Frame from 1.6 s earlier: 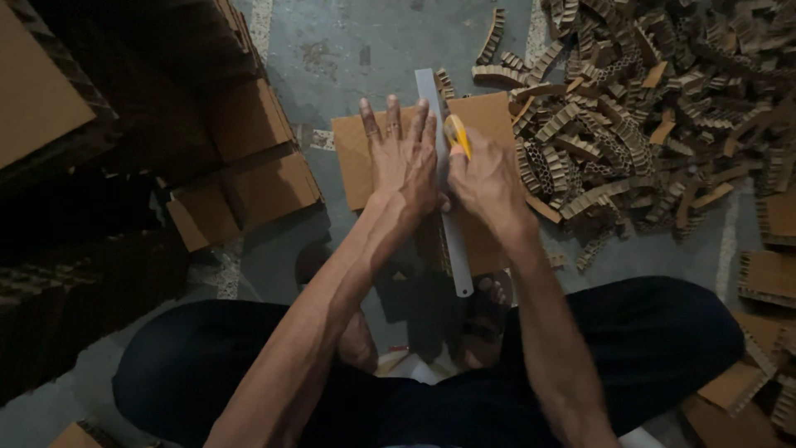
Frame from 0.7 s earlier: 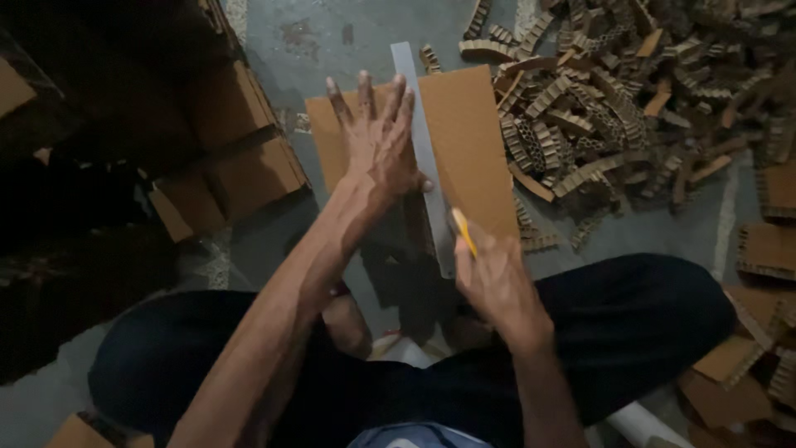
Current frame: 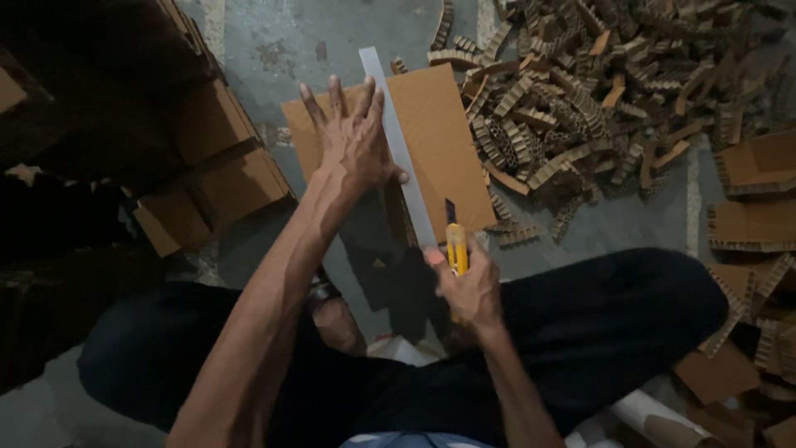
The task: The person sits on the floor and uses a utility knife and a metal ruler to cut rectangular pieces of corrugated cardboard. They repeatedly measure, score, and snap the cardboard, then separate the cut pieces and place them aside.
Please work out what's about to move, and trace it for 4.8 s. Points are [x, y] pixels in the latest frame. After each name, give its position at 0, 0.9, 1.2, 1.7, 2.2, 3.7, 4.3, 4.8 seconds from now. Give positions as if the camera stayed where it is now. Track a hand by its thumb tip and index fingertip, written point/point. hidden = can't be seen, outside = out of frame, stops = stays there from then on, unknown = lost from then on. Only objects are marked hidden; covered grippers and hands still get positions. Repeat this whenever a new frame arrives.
yellow utility knife: [458, 253] [514, 218] [436, 123] [431, 112] [443, 139] [465, 273] [465, 285] [452, 211]
metal ruler: [400, 162] [469, 162] stops
left hand: [405, 186]/[376, 89] [388, 181]/[382, 95] [387, 180]/[382, 95] [386, 183]/[382, 95] [390, 177]/[383, 97] [386, 184]/[383, 99] [388, 180]/[383, 100] [383, 176]/[364, 95]
right hand: [434, 253]/[450, 258] [505, 218]/[502, 197] [436, 126]/[440, 96] [436, 116]/[429, 90] [431, 120]/[427, 101] [458, 273]/[456, 236] [452, 285]/[458, 251] [442, 214]/[453, 181]

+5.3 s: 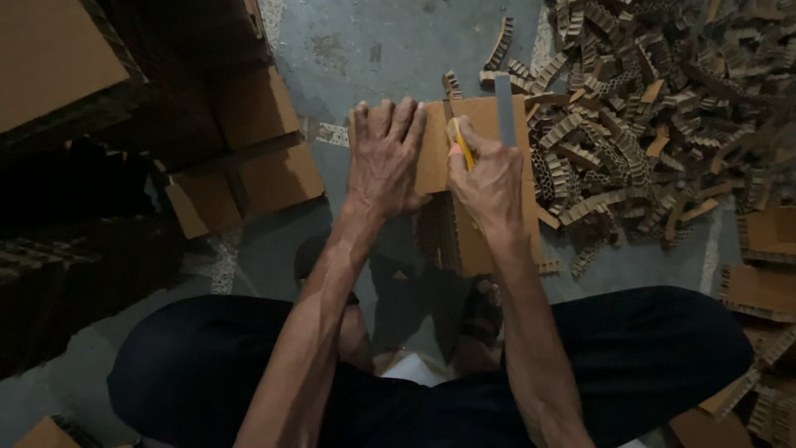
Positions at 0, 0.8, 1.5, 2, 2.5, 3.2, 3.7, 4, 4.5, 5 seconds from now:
yellow utility knife: [463, 147] [472, 182] [541, 300] [542, 330] [515, 288] [468, 180] [463, 169] [465, 167] [472, 238] [513, 250]
metal ruler: [512, 187] [512, 187] [507, 188] [546, 188] [492, 178] [497, 178] [497, 178] [497, 178] [497, 178] [492, 164]
L-shaped cardboard piece: [448, 169] [448, 169] [448, 168] [442, 168] [432, 181] stops
left hand: [423, 197]/[417, 105] [418, 193]/[418, 106] [436, 212]/[416, 107] [434, 215]/[406, 120] [462, 311]/[413, 208] [431, 304]/[425, 214] [440, 311]/[423, 213] [442, 302]/[421, 213] [441, 289]/[414, 211] [450, 231]/[413, 154]
right hand: [462, 148]/[465, 121] [463, 151]/[466, 148] [521, 275]/[541, 277] [536, 293]/[534, 276] [496, 260]/[501, 245] [463, 158]/[472, 132] [459, 146]/[459, 135] [464, 139]/[458, 128] [466, 219]/[464, 205] [492, 228]/[516, 216]

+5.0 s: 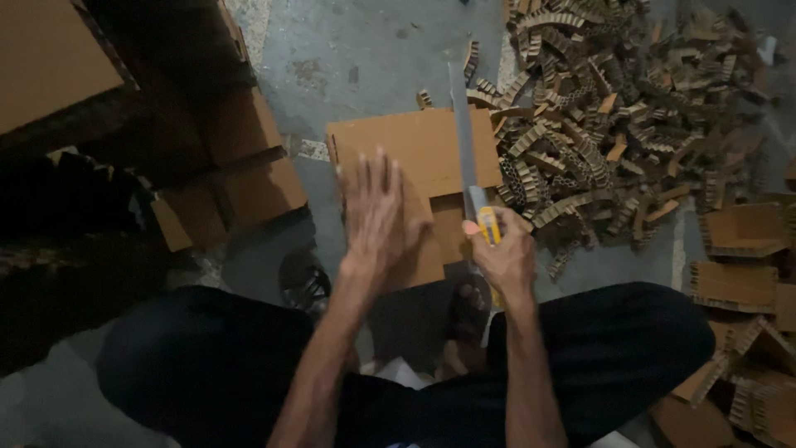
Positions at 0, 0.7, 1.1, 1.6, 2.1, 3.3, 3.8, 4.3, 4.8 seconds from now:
yellow utility knife: [491, 243] [474, 248] [472, 249] [472, 249] [471, 248] stops
metal ruler: [466, 162] [444, 173] stops
L-shaped cardboard piece: [410, 183] [426, 178] stops
left hand: [432, 227]/[393, 156] [440, 203]/[409, 117] [442, 207]/[411, 118] [443, 207]/[411, 119] [443, 208]/[420, 122] [445, 208]/[425, 129] [444, 207]/[424, 128] [441, 207]/[424, 127] [434, 205]/[422, 125]
right hand: [470, 222]/[493, 211] [456, 232]/[467, 217] [453, 235]/[463, 224] [453, 236]/[462, 226] [450, 235]/[459, 225] stops

